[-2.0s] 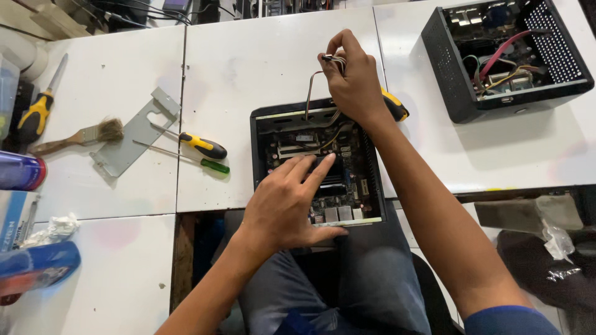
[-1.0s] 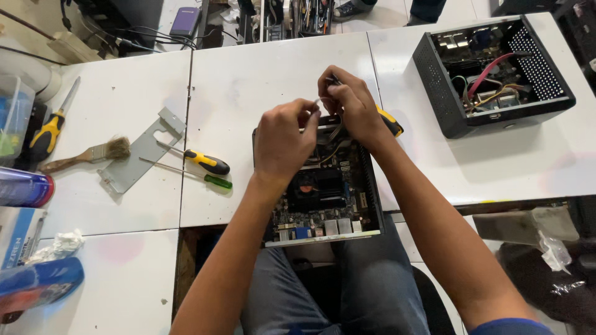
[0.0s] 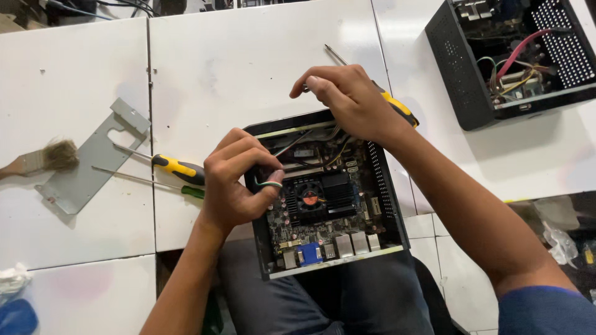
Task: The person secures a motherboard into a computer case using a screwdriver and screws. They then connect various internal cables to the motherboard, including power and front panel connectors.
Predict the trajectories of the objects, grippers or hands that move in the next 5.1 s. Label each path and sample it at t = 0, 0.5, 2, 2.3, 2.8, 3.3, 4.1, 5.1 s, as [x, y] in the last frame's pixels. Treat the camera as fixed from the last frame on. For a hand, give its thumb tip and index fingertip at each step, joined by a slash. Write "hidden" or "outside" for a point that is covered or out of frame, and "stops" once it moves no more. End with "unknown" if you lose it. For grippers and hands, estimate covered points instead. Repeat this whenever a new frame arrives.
front panel wire bundle with black connectors: [309, 88] [316, 79] stops
green, white and red front panel cable: [269, 183] [250, 185] [261, 172] [252, 162] [267, 146] [265, 146] [275, 156] [280, 164]
left hand: [286, 172]/[283, 171] [260, 177]/[272, 177] [270, 158]/[265, 164] [254, 151]/[259, 144] [256, 150]/[270, 147] [252, 143]/[265, 140] [280, 159]/[282, 150] [285, 164]/[288, 157]
right hand: [314, 78]/[294, 95] [317, 77]/[313, 72] [318, 92]/[314, 77] [315, 90]/[314, 80] stops

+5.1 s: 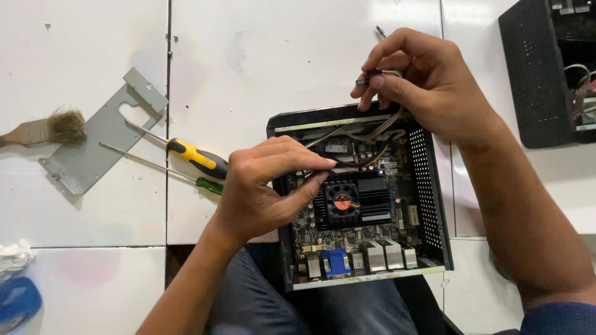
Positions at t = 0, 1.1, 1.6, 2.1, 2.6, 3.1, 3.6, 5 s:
left hand: [326, 171]/[332, 166] [327, 172]/[332, 169] [328, 171]/[330, 168] [333, 172]/[330, 173] [331, 171]/[333, 169] [409, 151]/[395, 173] [395, 149]/[389, 164] [399, 148]/[393, 163]

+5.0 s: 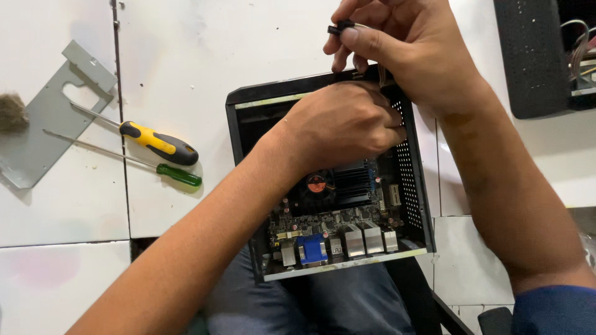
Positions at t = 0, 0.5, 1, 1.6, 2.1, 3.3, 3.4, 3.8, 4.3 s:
front panel wire bundle with black connectors: [346, 26] [346, 25] [348, 23] [352, 24] [351, 25] [339, 34] [338, 31] [340, 38] [340, 38]
left hand: [377, 122]/[371, 139] [378, 123]/[371, 138] [375, 122]/[365, 138] [381, 129]/[373, 139] [382, 126]/[374, 138] [283, 120]/[293, 122] [282, 119]/[290, 123] [284, 126]/[291, 131] [284, 129]/[292, 132]
right hand: [341, 35]/[336, 22] [343, 33]/[338, 21] [345, 33]/[338, 20] [352, 32]/[345, 27] [355, 30]/[352, 43] [332, 40]/[334, 23] [329, 41]/[331, 25] [331, 45]/[332, 31] [329, 47]/[331, 32]

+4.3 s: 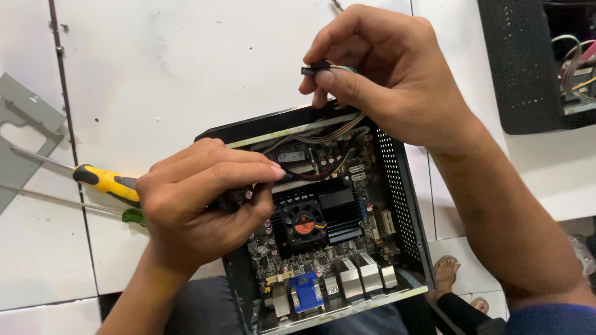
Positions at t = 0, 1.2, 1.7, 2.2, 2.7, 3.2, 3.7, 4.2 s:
front panel wire bundle with black connectors: [323, 67] [331, 64] [342, 72] [326, 89] [306, 104] [311, 114] [300, 112] [300, 100]
green, white and red front panel cable: [253, 189] [263, 187] [291, 222] stops
left hand: [266, 172]/[275, 177] [287, 177]/[286, 175] [328, 103]/[312, 64] [306, 108]/[301, 97] [309, 121]/[292, 95] [312, 126]/[305, 105] [306, 117]/[298, 92] [304, 114]/[291, 86]
right hand: [312, 77]/[313, 61] [321, 71]/[305, 59] [333, 84]/[345, 35] [321, 106]/[332, 60] [315, 116]/[315, 103] [321, 103]/[314, 120] [309, 117]/[309, 114] [316, 104]/[314, 104]

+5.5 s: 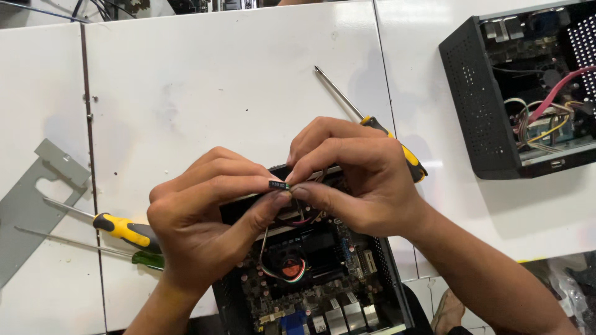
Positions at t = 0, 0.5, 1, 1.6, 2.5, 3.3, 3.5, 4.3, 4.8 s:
black mini PC case with orange-centred fan: [305, 265] [305, 265] [304, 261] [300, 246] [302, 261] [297, 257] stops
front panel wire bundle with black connectors: [283, 186] [282, 186] [289, 164] [351, 194] hidden [333, 174] hidden hidden hidden
left hand: [289, 194]/[273, 186] [290, 193]/[274, 179] [284, 161]/[286, 156] [350, 228]/[351, 230] [336, 209]/[350, 222] [322, 206]/[330, 217] [327, 196]/[330, 208] [317, 187]/[357, 165] [313, 187]/[356, 167]
right hand: [293, 189]/[293, 182] [292, 188]/[293, 181] [312, 190]/[297, 163] [330, 192]/[309, 164] [322, 167]/[304, 156] [315, 171]/[301, 159] stops

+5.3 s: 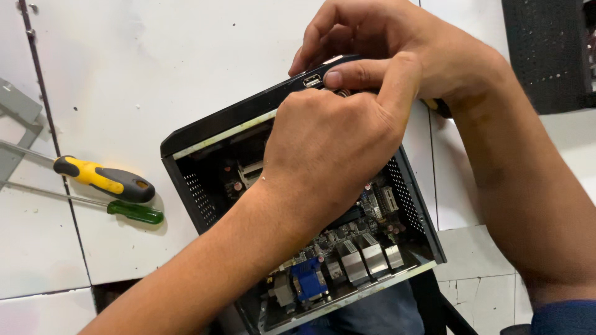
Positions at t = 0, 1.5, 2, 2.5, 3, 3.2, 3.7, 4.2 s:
left hand: [337, 100]/[380, 84] [338, 97]/[366, 96] [332, 105]/[358, 91] [338, 102]/[365, 111] [360, 92]/[358, 119] [351, 106]/[363, 114] [337, 146]/[352, 121] [363, 126]/[372, 109]
right hand: [329, 84]/[312, 58] [314, 82]/[309, 49] [315, 83]/[313, 48] [312, 80]/[310, 54] [312, 78]/[310, 48] [311, 77]/[308, 49] [305, 68]/[296, 54] [305, 70]/[296, 53]

